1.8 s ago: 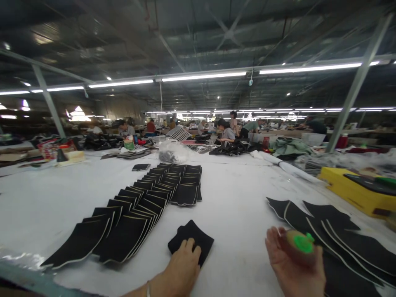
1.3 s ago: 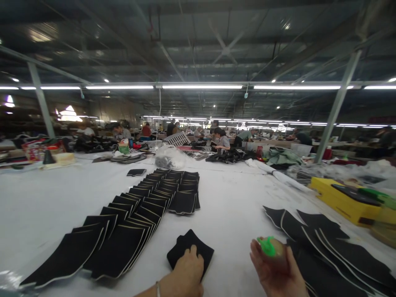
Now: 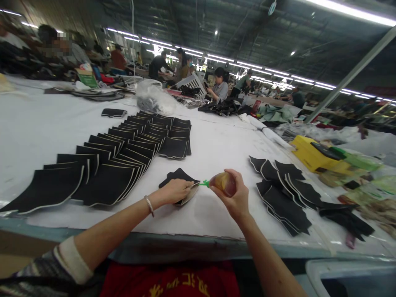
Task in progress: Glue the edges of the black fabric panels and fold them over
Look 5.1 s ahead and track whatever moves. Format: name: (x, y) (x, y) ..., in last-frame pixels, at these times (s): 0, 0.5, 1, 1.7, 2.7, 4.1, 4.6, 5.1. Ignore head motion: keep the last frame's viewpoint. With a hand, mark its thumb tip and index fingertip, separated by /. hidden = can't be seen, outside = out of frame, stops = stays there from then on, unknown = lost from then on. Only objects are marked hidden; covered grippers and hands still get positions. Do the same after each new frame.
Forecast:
glue bottle with green nozzle: (222, 183) (223, 180) (221, 186) (219, 193) (224, 185) (279, 190) (347, 221) (351, 230)
black fabric panel: (179, 184) (179, 183) (179, 183) (179, 183) (179, 183) (175, 150) stops
black fabric panel: (283, 210) (283, 210) (283, 210) (283, 210) (283, 210) (283, 210) (283, 210) (254, 167)
left hand: (189, 188)/(195, 183) (191, 189)/(194, 182) (191, 190)/(194, 183) (190, 189)/(193, 183) (189, 189)/(193, 182) (170, 158)/(170, 156) (255, 193)/(248, 181) (237, 163)/(237, 160)
right hand: (213, 186)/(225, 171) (214, 183)/(225, 170) (214, 185)/(224, 173) (216, 191)/(224, 179) (220, 187)/(229, 175) (295, 190)/(269, 175) (355, 228)/(333, 200) (373, 242)/(335, 209)

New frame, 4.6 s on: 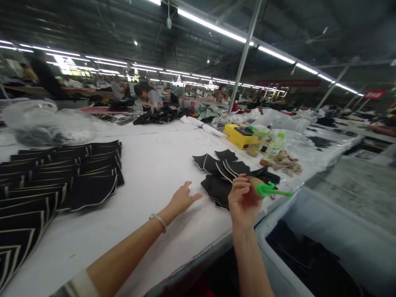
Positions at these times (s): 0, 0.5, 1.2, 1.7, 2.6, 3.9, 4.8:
glue bottle with green nozzle: (256, 189) (260, 195) (209, 199) (204, 198) (151, 206) (154, 205) (152, 227)
black fabric panel: (217, 189) (180, 175) (133, 231) (127, 228) (94, 240) stops
left hand: (199, 194)/(192, 185) (170, 174)/(170, 171) (152, 245)/(154, 232) (150, 243)/(152, 232) (122, 228)/(132, 216) (118, 241)/(126, 226) (120, 241)/(126, 232)
right hand: (260, 193)/(246, 175) (270, 199)/(249, 181) (216, 193)/(210, 191) (211, 193)/(206, 191) (142, 216)/(151, 191) (147, 210)/(155, 194) (148, 229)/(154, 208)

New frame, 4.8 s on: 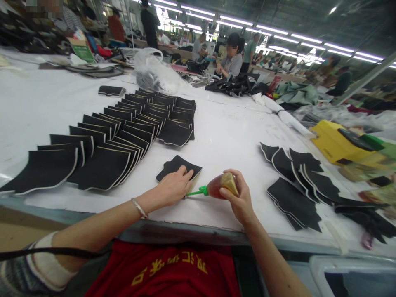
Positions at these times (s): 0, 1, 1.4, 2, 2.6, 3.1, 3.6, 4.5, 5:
glue bottle with green nozzle: (222, 186) (243, 176) (256, 176) (278, 184) outside outside (289, 186) (271, 181) (246, 177)
black fabric panel: (179, 172) (183, 175) (179, 175) (178, 136) (174, 138) stops
black fabric panel: (295, 205) (295, 205) (295, 205) (295, 205) (286, 200) (245, 178) (192, 180) (184, 171) (185, 171)
left hand: (191, 181)/(192, 176) (182, 171)/(181, 164) (174, 170)/(170, 168) (166, 142)/(165, 143) (292, 219)/(303, 198) (251, 181)/(255, 178) (198, 181)/(195, 170) (200, 184)/(199, 177) (207, 178)/(203, 177)
right hand: (220, 186)/(226, 172) (254, 167)/(247, 165) (271, 169)/(253, 167) (291, 179)/(266, 166) outside outside (308, 187)/(301, 183) (278, 178)/(277, 174) (237, 179)/(252, 164)

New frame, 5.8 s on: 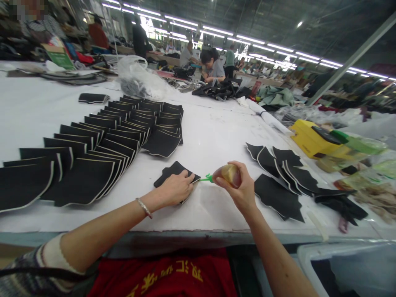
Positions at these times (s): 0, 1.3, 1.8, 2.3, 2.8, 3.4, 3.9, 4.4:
glue bottle with green nozzle: (226, 176) (222, 190) (222, 195) (227, 184) (253, 184) (291, 188) (293, 189) (327, 203)
black fabric panel: (177, 177) (175, 180) (175, 180) (176, 179) (182, 185) (197, 194) (177, 139) (182, 166)
left hand: (191, 186)/(194, 180) (187, 186)/(191, 184) (189, 184)/(194, 175) (188, 186)/(187, 190) (179, 173)/(177, 167) (185, 186)/(178, 179) (155, 149)/(149, 151) (148, 148)/(141, 146)
right hand: (218, 178)/(228, 164) (217, 191)/(225, 178) (217, 197)/(223, 181) (222, 185)/(231, 172) (265, 175)/(250, 171) (311, 186)/(282, 175) (314, 187)/(281, 174) (359, 206)/(306, 180)

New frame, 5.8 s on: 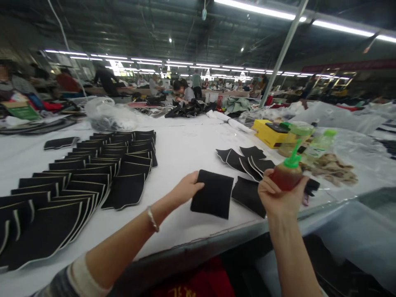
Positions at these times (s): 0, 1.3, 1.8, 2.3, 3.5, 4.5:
glue bottle with green nozzle: (287, 174) (239, 188) (220, 191) (214, 192) (216, 195) (217, 204)
black fabric panel: (213, 194) (171, 198) stops
left hand: (204, 187)/(208, 184) (189, 207)/(189, 204) (188, 199)/(190, 199) (189, 203)/(189, 202) (186, 209)/(188, 208) (187, 208)/(189, 208)
right hand: (312, 174)/(279, 169) (239, 186)/(244, 177) (216, 195)/(223, 177) (205, 196)/(211, 178) (211, 197)/(216, 185) (215, 203)/(219, 188)

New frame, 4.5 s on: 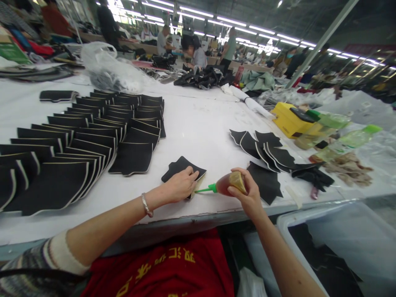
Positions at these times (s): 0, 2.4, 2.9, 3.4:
black fabric panel: (183, 172) (184, 171) (129, 162) (137, 153)
left hand: (195, 184)/(196, 183) (165, 168)/(161, 170) (123, 180)/(119, 179) (138, 174)/(137, 175)

